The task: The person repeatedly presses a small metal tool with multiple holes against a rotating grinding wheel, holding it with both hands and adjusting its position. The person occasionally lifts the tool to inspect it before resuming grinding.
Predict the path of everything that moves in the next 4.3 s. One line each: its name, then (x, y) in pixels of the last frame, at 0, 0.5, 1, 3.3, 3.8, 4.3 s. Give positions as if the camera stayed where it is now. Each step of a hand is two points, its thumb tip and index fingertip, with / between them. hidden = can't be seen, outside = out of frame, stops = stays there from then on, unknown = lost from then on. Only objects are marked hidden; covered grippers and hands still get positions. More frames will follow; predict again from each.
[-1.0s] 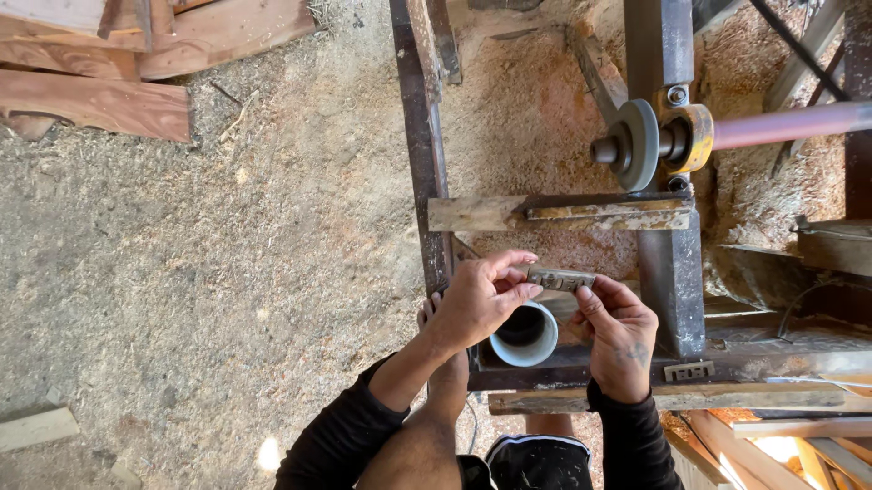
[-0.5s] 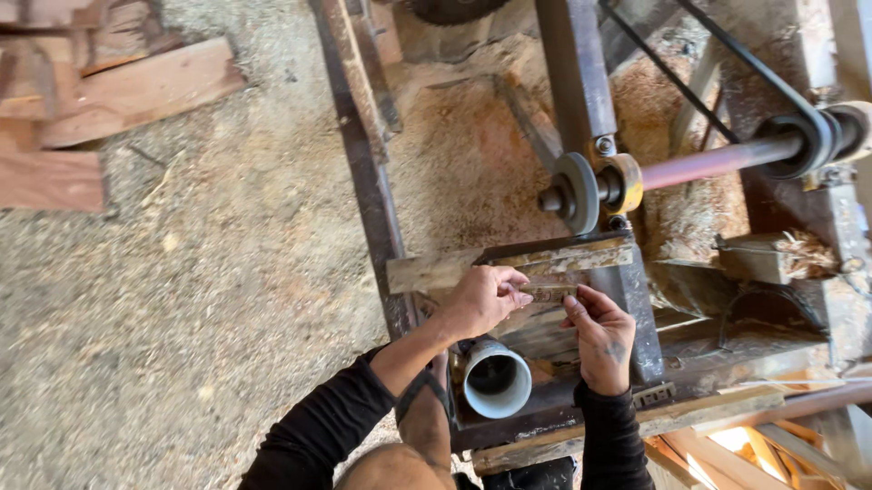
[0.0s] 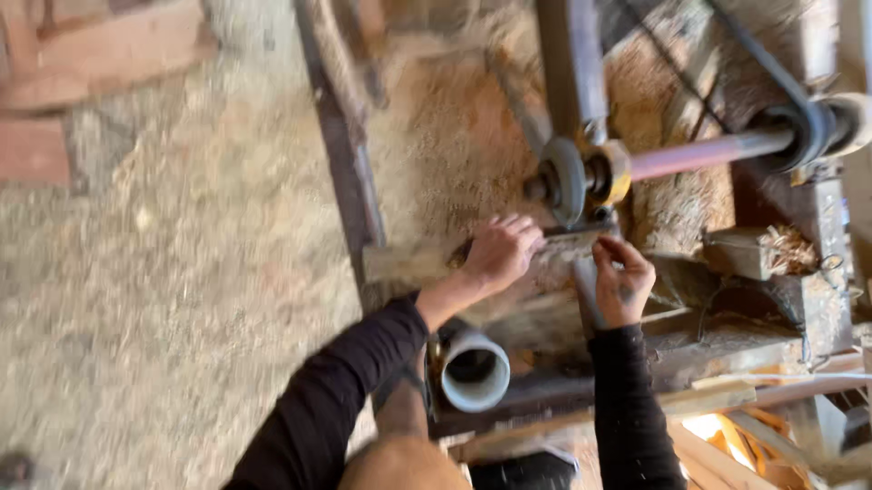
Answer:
left hand: (544, 240)/(537, 240) (542, 232)/(533, 232) (556, 233)/(544, 227) (534, 209)/(539, 196) unknown
right hand: (598, 242)/(603, 235) (589, 235)/(598, 221) (578, 229)/(591, 220) unknown

